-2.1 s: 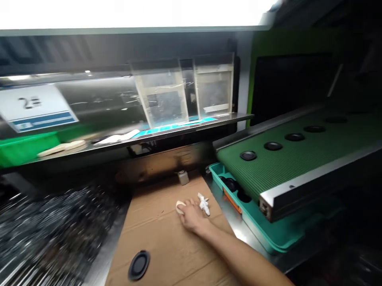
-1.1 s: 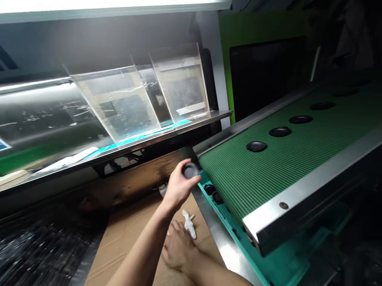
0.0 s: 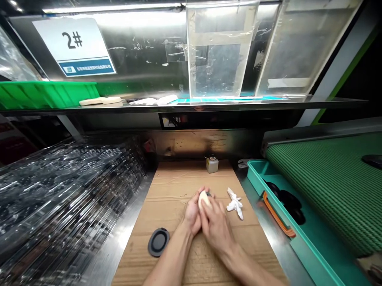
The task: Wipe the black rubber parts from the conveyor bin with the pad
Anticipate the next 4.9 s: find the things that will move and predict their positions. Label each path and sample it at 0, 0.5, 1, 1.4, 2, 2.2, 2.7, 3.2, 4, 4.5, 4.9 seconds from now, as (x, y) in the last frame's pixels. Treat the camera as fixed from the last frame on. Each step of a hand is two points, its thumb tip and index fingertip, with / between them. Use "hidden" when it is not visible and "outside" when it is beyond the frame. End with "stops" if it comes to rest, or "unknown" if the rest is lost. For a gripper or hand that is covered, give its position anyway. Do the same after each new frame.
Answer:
cream oval wiping pad: (204, 200) (205, 201) (217, 198) (218, 197) (210, 201) (213, 195) (212, 190) (206, 200) (219, 194) stops
black round rubber part: (208, 196) (202, 201) (201, 198) (200, 197) (204, 203) (206, 199) (206, 198) (203, 197) (198, 194) (210, 196) (210, 196)
left hand: (202, 191)/(206, 186) (202, 191)/(204, 187) (195, 189)/(198, 184) (198, 189)/(202, 186) (205, 192)/(212, 191) (204, 192)/(210, 190) (205, 192)/(209, 189) (204, 192)/(209, 188) (194, 189)/(199, 184) (219, 207)/(200, 180) (217, 202)/(200, 180)
right hand: (206, 205)/(202, 194) (209, 206)/(204, 195) (220, 204)/(218, 189) (217, 198)/(216, 191) (215, 199)/(212, 193) (213, 198)/(213, 194) (214, 196)/(214, 194) (212, 197)/(213, 192) (221, 193)/(220, 189) stops

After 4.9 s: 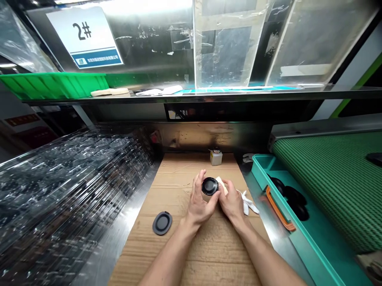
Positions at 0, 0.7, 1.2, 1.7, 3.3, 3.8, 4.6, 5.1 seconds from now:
cream oval wiping pad: (221, 185) (217, 188) (215, 191) (215, 192) hidden (205, 195) (202, 197) (202, 196)
black round rubber part: (209, 186) (206, 191) (155, 210) (163, 226) hidden (150, 217) stops
black round rubber part: (376, 159) hidden hidden hidden (300, 167) (203, 190) (203, 190) (206, 190)
left hand: (216, 192)/(201, 171) (206, 185)/(206, 181) (161, 206)/(156, 199) (162, 219)/(160, 212) (281, 162)/(274, 156) (198, 183)/(206, 184) stops
right hand: (222, 184)/(223, 181) (216, 190)/(217, 183) (216, 190)/(216, 186) (216, 191)/(215, 187) (220, 190)/(219, 190) (209, 193)/(208, 182) (203, 194)/(204, 182) (205, 195)/(205, 182)

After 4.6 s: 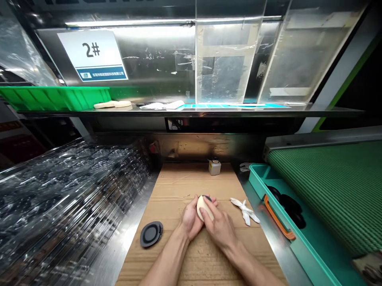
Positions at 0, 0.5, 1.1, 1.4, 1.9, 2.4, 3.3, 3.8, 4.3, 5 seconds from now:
cream oval wiping pad: (204, 208) (205, 207) (206, 213) (211, 213) (204, 205) (214, 208) (212, 210) (216, 210) (209, 202) (214, 194)
black round rubber part: (206, 200) (208, 200) (205, 201) (205, 204) (201, 208) (206, 204) (207, 205) (207, 206) (205, 207) (209, 204)
left hand: (201, 194)/(208, 195) (202, 195)/(210, 195) (203, 195)/(209, 195) (204, 196)/(209, 196) (203, 196)/(209, 197) (204, 196)/(209, 196) (209, 197)/(214, 198) (206, 197)/(211, 198) stops
right hand: (206, 204)/(206, 192) (208, 206)/(207, 192) (210, 207)/(204, 205) (213, 206)/(207, 204) (210, 202)/(207, 194) (214, 204)/(209, 200) (215, 206)/(209, 203) (217, 206)/(212, 202) (214, 199)/(210, 193) (216, 196)/(215, 188)

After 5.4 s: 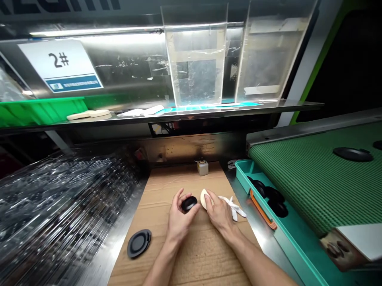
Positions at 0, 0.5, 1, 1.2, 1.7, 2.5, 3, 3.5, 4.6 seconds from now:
cream oval wiping pad: (205, 199) (204, 200) (204, 198) (204, 199) (203, 200) (203, 198) hidden hidden (188, 209)
black round rubber part: (189, 204) (190, 205) (190, 205) (190, 205) (187, 211) hidden hidden hidden (165, 191)
black round rubber part: (352, 154) (352, 154) (352, 154) (352, 154) (352, 154) (352, 154) (352, 154) (308, 147) (191, 202)
left hand: (196, 205)/(183, 190) (201, 215)/(183, 191) (202, 215)/(182, 192) (200, 214)/(183, 191) (195, 212)/(186, 198) (171, 188)/(173, 180) (321, 143)/(318, 135) (321, 147)/(312, 145) (187, 197)/(194, 191)

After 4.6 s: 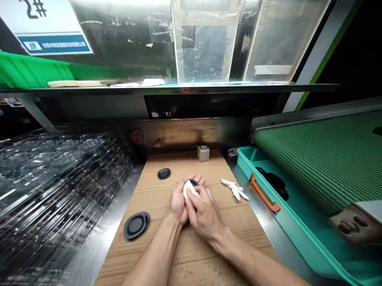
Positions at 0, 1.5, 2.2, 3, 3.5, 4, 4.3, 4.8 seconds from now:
cream oval wiping pad: (190, 190) (201, 191) (204, 199) (201, 187) (198, 183) (196, 185) (205, 177) (210, 182)
black round rubber part: (193, 184) (188, 182) (194, 189) (194, 189) (193, 186) (191, 185) (194, 186) (198, 177)
left hand: (188, 179)/(196, 173) (183, 177)/(190, 171) (193, 181)/(201, 180) (193, 180)/(201, 178) (191, 180)/(198, 176) (191, 180)/(199, 176) (190, 180)/(198, 177) (202, 184)/(195, 171)
right hand: (194, 191)/(190, 181) (201, 186)/(199, 184) (204, 191)/(200, 191) (203, 184)/(201, 180) (200, 185)/(200, 179) (201, 184)/(200, 178) (208, 179)/(207, 175) (213, 178)/(212, 175)

